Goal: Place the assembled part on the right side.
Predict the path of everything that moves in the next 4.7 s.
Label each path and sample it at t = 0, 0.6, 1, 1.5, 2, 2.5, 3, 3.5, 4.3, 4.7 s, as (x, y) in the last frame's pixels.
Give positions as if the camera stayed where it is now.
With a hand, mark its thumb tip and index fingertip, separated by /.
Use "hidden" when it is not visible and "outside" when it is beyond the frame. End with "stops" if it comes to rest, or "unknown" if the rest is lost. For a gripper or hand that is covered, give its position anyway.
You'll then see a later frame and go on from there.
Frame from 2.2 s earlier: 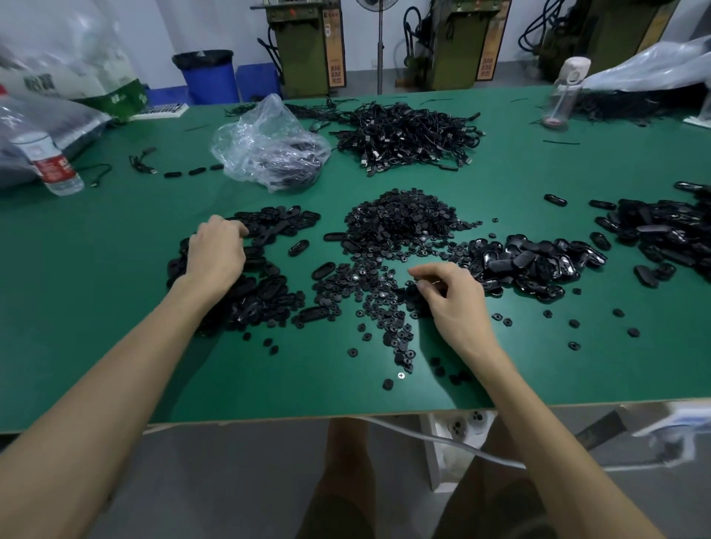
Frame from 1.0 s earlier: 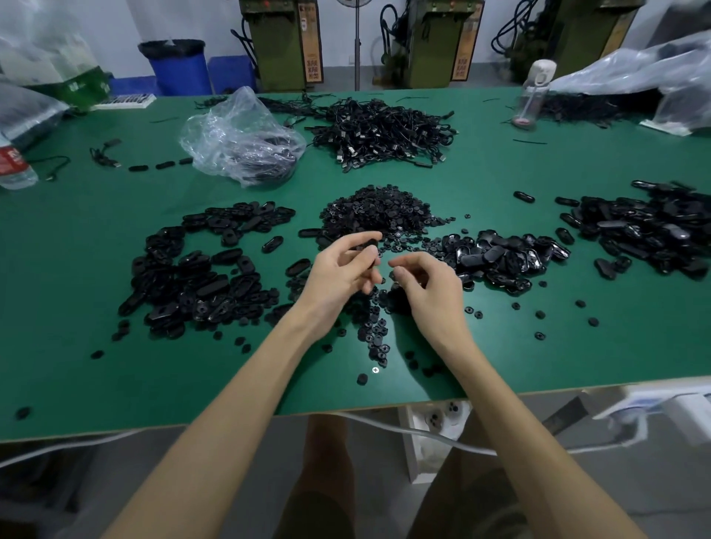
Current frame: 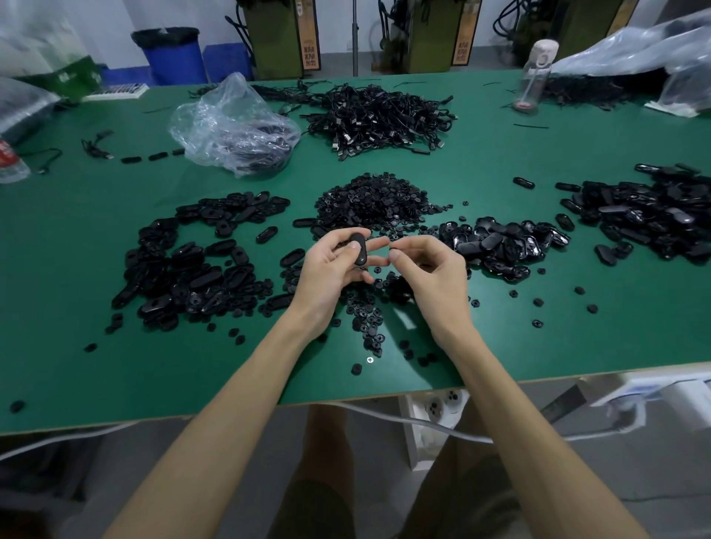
black oval plastic shell: (358, 248) (364, 249) (372, 250) (382, 252) (385, 253) (379, 249) (383, 257) (379, 261) (468, 249) (483, 226)
left hand: (355, 244)/(367, 235) (364, 256)/(370, 236) (369, 260)/(374, 241) (377, 266)/(382, 249) (380, 265)/(384, 249) (372, 259)/(374, 249) (377, 265)/(382, 258) (370, 268)/(380, 261) (358, 244)/(372, 235) (228, 247)/(231, 231)
right hand: (394, 253)/(393, 248) (395, 255)/(386, 244) (397, 253)/(396, 249) (390, 260)/(392, 255) (390, 259)/(392, 259) (389, 263)/(379, 259) (392, 257)/(390, 251) (383, 265)/(385, 257) (446, 247)/(479, 224) (455, 250)/(494, 230)

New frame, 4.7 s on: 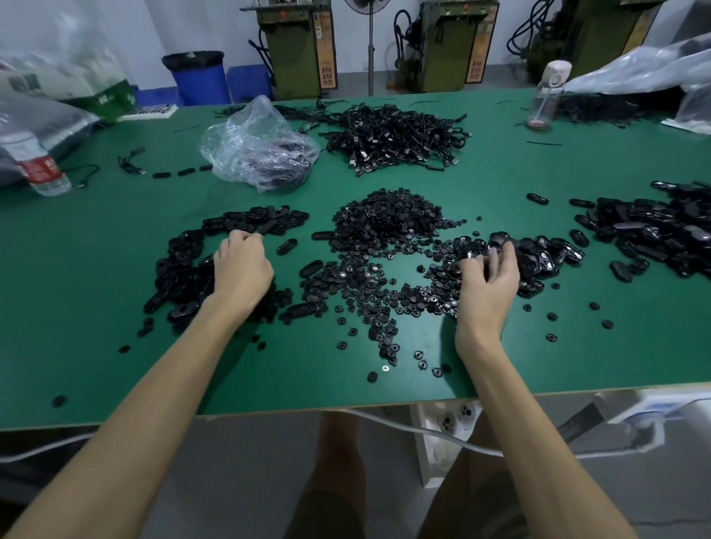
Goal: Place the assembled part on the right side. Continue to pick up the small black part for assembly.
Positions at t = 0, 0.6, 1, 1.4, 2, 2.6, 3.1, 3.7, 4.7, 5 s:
black oval plastic shell: hidden hidden hidden hidden hidden hidden hidden (387, 270) (370, 259) (376, 261)
small black round button: hidden hidden hidden hidden hidden (384, 293) (390, 283) (397, 270) (398, 273) (403, 266)
left hand: (251, 257)/(254, 243) (270, 233)/(275, 224) (261, 251)/(265, 239) (253, 284)/(251, 271) (268, 293)/(261, 282) (277, 281)/(266, 277) (261, 257)/(260, 259) (373, 272)/(381, 267) (371, 270)/(379, 247) (372, 264)/(370, 263)
right hand: (469, 263)/(507, 245) (388, 281)/(396, 272) (391, 280)/(396, 280) (381, 291)/(391, 278) (381, 285)/(389, 286) (384, 290)/(387, 288) (404, 271)/(400, 272) (401, 274)/(399, 265) (403, 273)/(401, 269) (408, 268)/(406, 265)

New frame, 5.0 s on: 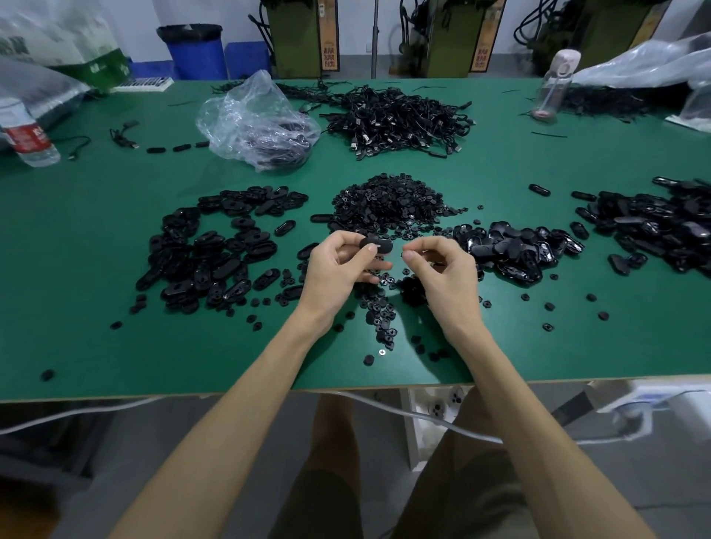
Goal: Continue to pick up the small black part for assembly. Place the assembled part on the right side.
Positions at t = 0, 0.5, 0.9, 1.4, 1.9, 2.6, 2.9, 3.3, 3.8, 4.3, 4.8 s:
black oval plastic shell: (377, 244) (388, 255) (389, 258) (378, 247) (388, 255) (379, 263) (389, 255) (457, 226) (501, 228) stops
left hand: (372, 248)/(370, 246) (381, 256)/(384, 255) (386, 264)/(386, 256) (374, 254)/(379, 256) (384, 262)/(384, 263) (378, 269)/(381, 265) (383, 261)/(385, 259) (363, 249)/(379, 238) (244, 248)/(238, 240) (240, 256)/(237, 252) (223, 262)/(218, 262)
right hand: (408, 253)/(406, 250) (402, 256)/(401, 254) (403, 258)/(400, 255) (396, 264)/(379, 245) (402, 258)/(396, 246) (394, 265)/(389, 256) (399, 259)/(390, 245) (454, 245)/(467, 223) (460, 257)/(511, 237) (455, 245)/(517, 227) (375, 279)/(382, 271)

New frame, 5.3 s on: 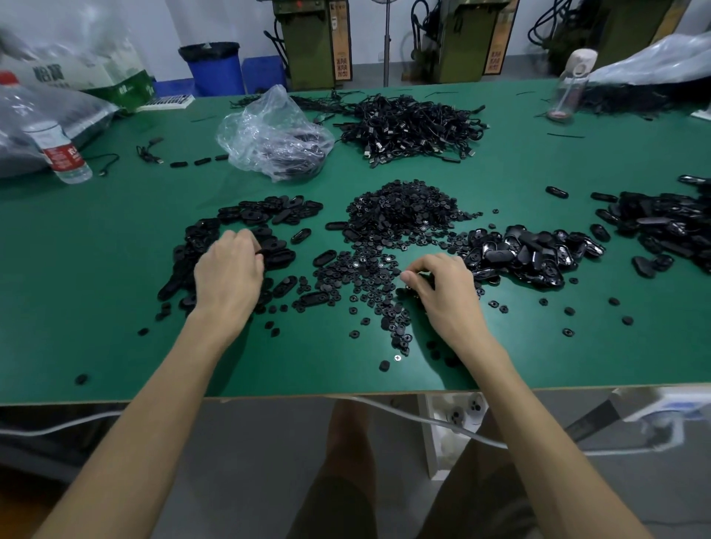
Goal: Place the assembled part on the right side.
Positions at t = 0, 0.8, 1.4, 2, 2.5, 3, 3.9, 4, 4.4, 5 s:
black oval plastic shell: hidden (285, 253) (337, 250) (389, 247) (403, 252) (409, 255) (408, 259) (415, 261) (414, 262) (404, 268)
small black round button: (402, 275) (403, 267) (405, 264) (418, 253) (414, 256) hidden hidden hidden hidden hidden
left hand: (255, 253)/(249, 250) (285, 259)/(281, 257) (380, 251)/(385, 246) (387, 242)/(397, 234) (389, 252)/(391, 246) (405, 259)/(403, 253) (409, 262)/(410, 251) (410, 264)/(410, 255) (409, 269)/(408, 258) (406, 275)/(407, 266)
right hand: (402, 271)/(405, 277) (407, 272)/(403, 268) (410, 267)/(406, 261) (424, 252)/(418, 253) (419, 258)/(418, 254) (418, 259)/(418, 257) (412, 264)/(415, 258) (411, 265)/(418, 252) (421, 264)/(420, 255) (414, 270)/(412, 262)

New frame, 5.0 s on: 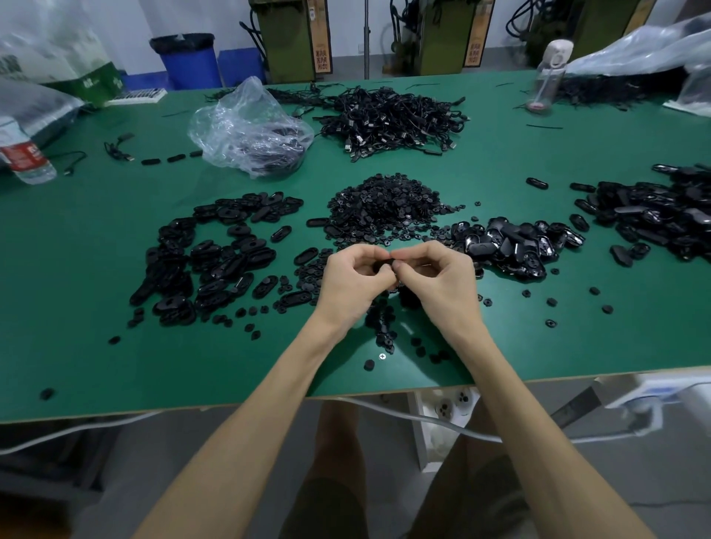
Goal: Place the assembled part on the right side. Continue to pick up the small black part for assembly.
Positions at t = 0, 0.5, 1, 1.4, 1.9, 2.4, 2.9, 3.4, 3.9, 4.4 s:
black oval plastic shell: hidden hidden hidden hidden hidden hidden (373, 235) (384, 252) (390, 249) (393, 250)
left hand: (389, 271)/(390, 262) (390, 262)/(388, 252) (292, 232)/(308, 219) (252, 242)/(246, 245) (257, 246)/(250, 244) (257, 243)/(255, 238) (372, 244)/(375, 231) (383, 252)/(385, 236) (387, 260)/(387, 235) (388, 262)/(389, 237)
right hand: (397, 266)/(394, 257) (402, 261)/(391, 252) (456, 250)/(496, 224) (423, 251)/(436, 219) (381, 275)/(387, 269) (373, 277)/(373, 268) (401, 254)/(396, 249) (412, 249)/(406, 249) (404, 257)/(398, 248) (403, 256)/(402, 248)

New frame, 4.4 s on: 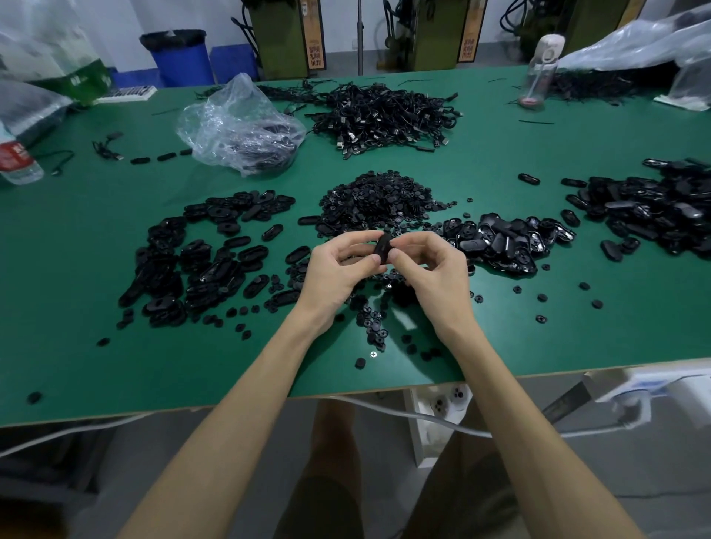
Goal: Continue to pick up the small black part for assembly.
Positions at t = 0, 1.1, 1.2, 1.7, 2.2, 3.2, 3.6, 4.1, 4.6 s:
black oval plastic shell: (383, 248) (380, 250) (381, 251) (385, 250) (388, 253) (383, 256) (375, 261) (377, 254) (464, 232)
left hand: (379, 260)/(380, 235) (371, 252)/(374, 240) (372, 251)/(373, 240) (383, 256)/(380, 252) (384, 259)/(388, 252) (389, 261)/(386, 264) (380, 267)/(383, 268) (381, 257)/(385, 257) (337, 225)/(350, 213)
right hand: (393, 254)/(393, 245) (401, 252)/(396, 244) (399, 253)/(398, 246) (398, 256)/(397, 252) (396, 255)/(400, 251) (396, 252)/(397, 255) (389, 255)/(388, 257) (397, 255)/(387, 246) (450, 244)/(477, 222)

